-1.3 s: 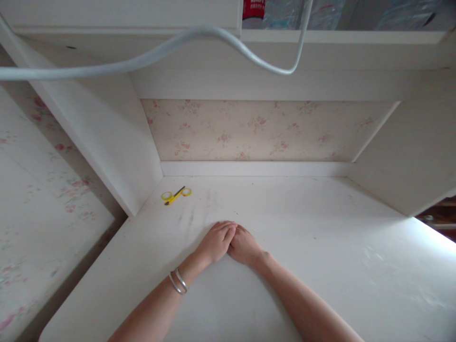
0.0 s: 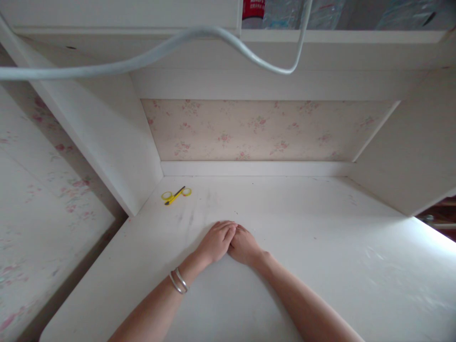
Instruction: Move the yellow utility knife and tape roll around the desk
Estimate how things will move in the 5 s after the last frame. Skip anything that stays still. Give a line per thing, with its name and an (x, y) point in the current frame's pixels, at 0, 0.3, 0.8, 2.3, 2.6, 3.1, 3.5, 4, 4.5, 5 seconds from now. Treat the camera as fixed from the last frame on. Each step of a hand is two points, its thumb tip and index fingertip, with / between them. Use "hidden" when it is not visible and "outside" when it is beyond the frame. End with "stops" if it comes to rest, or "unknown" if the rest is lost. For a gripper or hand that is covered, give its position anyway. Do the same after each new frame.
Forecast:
yellow utility knife: (175, 196) (175, 196) (175, 196) (175, 196) (175, 196) (175, 196) (174, 197) (189, 200) (226, 230) (228, 241)
yellow tape roll: (167, 195) (167, 195) (167, 195) (167, 195) (167, 195) (167, 195) (167, 195) (177, 202) (210, 234) (218, 239)
yellow tape roll: (187, 191) (187, 191) (187, 191) (187, 191) (187, 191) (187, 191) (191, 195) (197, 200) (233, 233) (245, 234)
left hand: (233, 228)/(240, 226) (234, 228)/(240, 227) (234, 227)/(240, 226) (234, 228)/(240, 226) (234, 228)/(240, 226) (233, 228)/(239, 226) (197, 199)/(196, 192) (197, 206)/(197, 200) (234, 245)/(235, 233) (220, 242)/(224, 227)
right hand: (227, 243)/(219, 230) (227, 242)/(219, 230) (227, 243)/(219, 230) (227, 243)/(219, 230) (227, 242)/(219, 230) (226, 241)/(219, 231) (223, 238)/(217, 233) (223, 238)/(216, 233) (240, 241)/(231, 231) (244, 240)/(240, 230)

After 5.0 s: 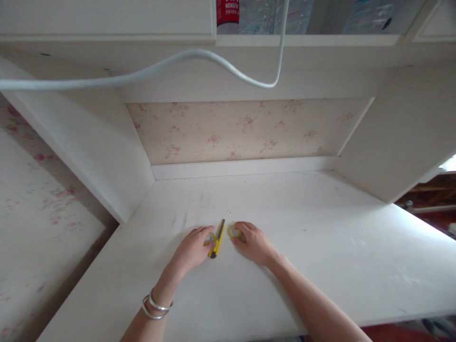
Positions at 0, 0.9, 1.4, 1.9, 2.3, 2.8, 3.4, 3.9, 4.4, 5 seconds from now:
yellow utility knife: (218, 239) (220, 245) (220, 245) (220, 245) (220, 245) (219, 241) (219, 242) (220, 241) (223, 240) (292, 226)
yellow tape roll: (209, 238) (211, 246) (229, 229) (232, 229) (229, 230) (236, 230) (233, 230) (242, 226) (309, 219) (308, 219)
yellow tape roll: (234, 232) (233, 232) (235, 234) (232, 234) (230, 234) (235, 235) (234, 235) (241, 230) (309, 223) (307, 223)
left hand: (213, 242)/(217, 227) (213, 252)/(217, 233) (230, 237)/(231, 215) (216, 229)/(217, 224) (216, 231)/(215, 232) (230, 243)/(219, 253) (230, 246)/(219, 253) (229, 246)/(219, 253) (229, 241)/(220, 251) (302, 233)/(291, 232)
right hand: (236, 238)/(233, 229) (235, 239)/(232, 224) (233, 241)/(233, 220) (237, 237)/(233, 221) (232, 237)/(229, 221) (238, 236)/(236, 219) (235, 238)/(234, 221) (244, 232)/(244, 215) (304, 221)/(313, 211) (319, 215)/(329, 212)

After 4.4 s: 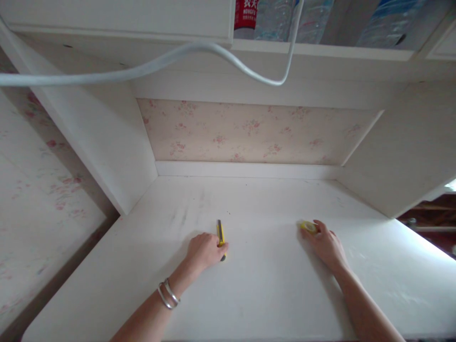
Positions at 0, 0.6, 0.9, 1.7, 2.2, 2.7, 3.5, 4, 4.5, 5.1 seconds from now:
yellow utility knife: (222, 239) (292, 231) (298, 231) (297, 235) stops
left hand: (227, 241)/(218, 251) (301, 239)/(289, 238) (313, 239)/(295, 242) (229, 233)/(233, 247) (229, 240)/(232, 245) stops
right hand: (303, 228)/(313, 219) (320, 223)/(330, 221) (319, 222)/(327, 221) (221, 225)/(221, 239) (222, 231)/(224, 243) stops

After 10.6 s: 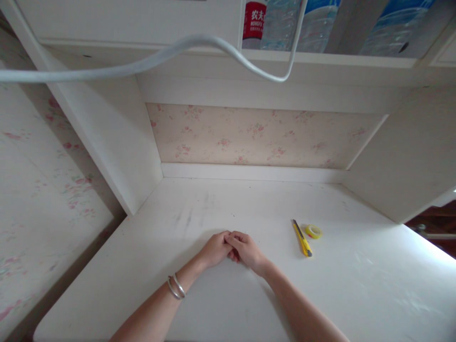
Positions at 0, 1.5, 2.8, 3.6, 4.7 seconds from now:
yellow utility knife: (303, 239) (303, 239) (303, 239) (303, 239) (241, 223)
left hand: (232, 246)/(236, 248) (233, 245)/(236, 247) (232, 245)/(237, 248) (233, 245)/(237, 247) (234, 231)/(236, 236)
right hand: (227, 234)/(229, 247) (227, 235)/(229, 247) (227, 235)/(229, 247) (227, 235)/(228, 247) (243, 225)/(239, 224)

